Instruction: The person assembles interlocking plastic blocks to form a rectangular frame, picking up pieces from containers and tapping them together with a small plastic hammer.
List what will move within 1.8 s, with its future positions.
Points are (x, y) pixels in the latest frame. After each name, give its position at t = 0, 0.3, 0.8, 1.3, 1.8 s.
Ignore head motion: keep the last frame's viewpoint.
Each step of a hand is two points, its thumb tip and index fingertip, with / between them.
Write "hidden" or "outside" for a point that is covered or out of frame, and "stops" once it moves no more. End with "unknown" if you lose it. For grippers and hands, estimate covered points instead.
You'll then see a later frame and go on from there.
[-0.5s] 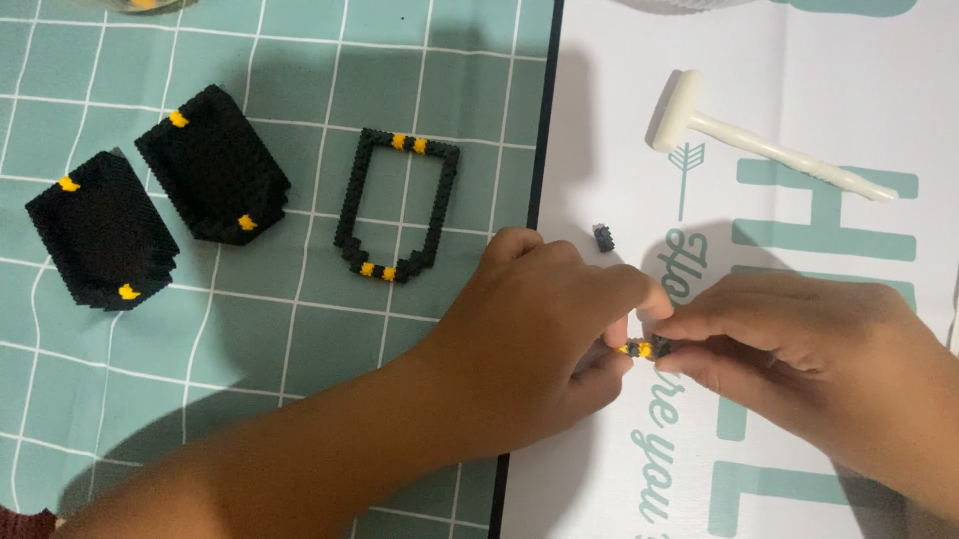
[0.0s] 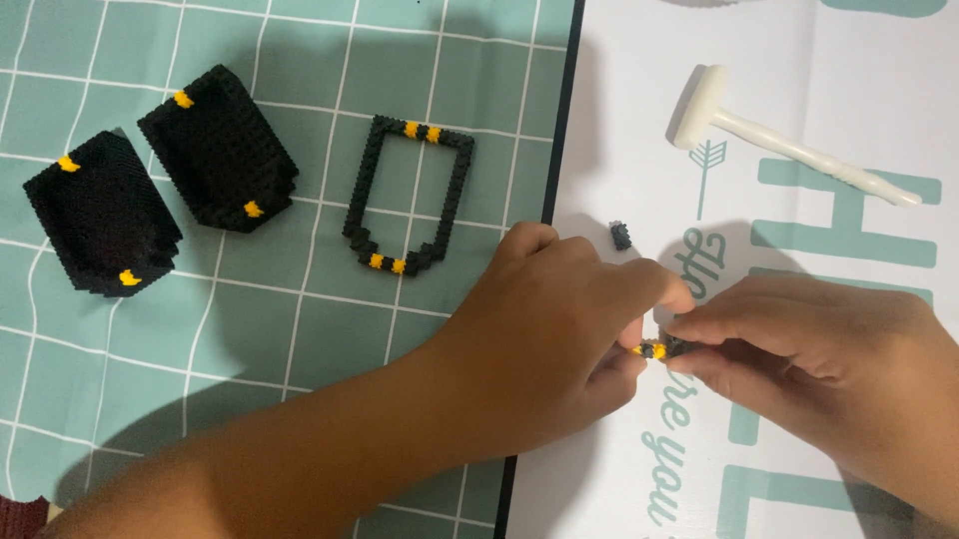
left hand: (618, 354)/(671, 320) (616, 351)/(671, 318) (615, 347)/(665, 316) (614, 348)/(659, 317) (616, 329)/(671, 301)
right hand: (687, 366)/(677, 336) (688, 365)/(678, 334) (681, 359)/(682, 343) (680, 353)/(672, 342) (683, 371)/(701, 364)

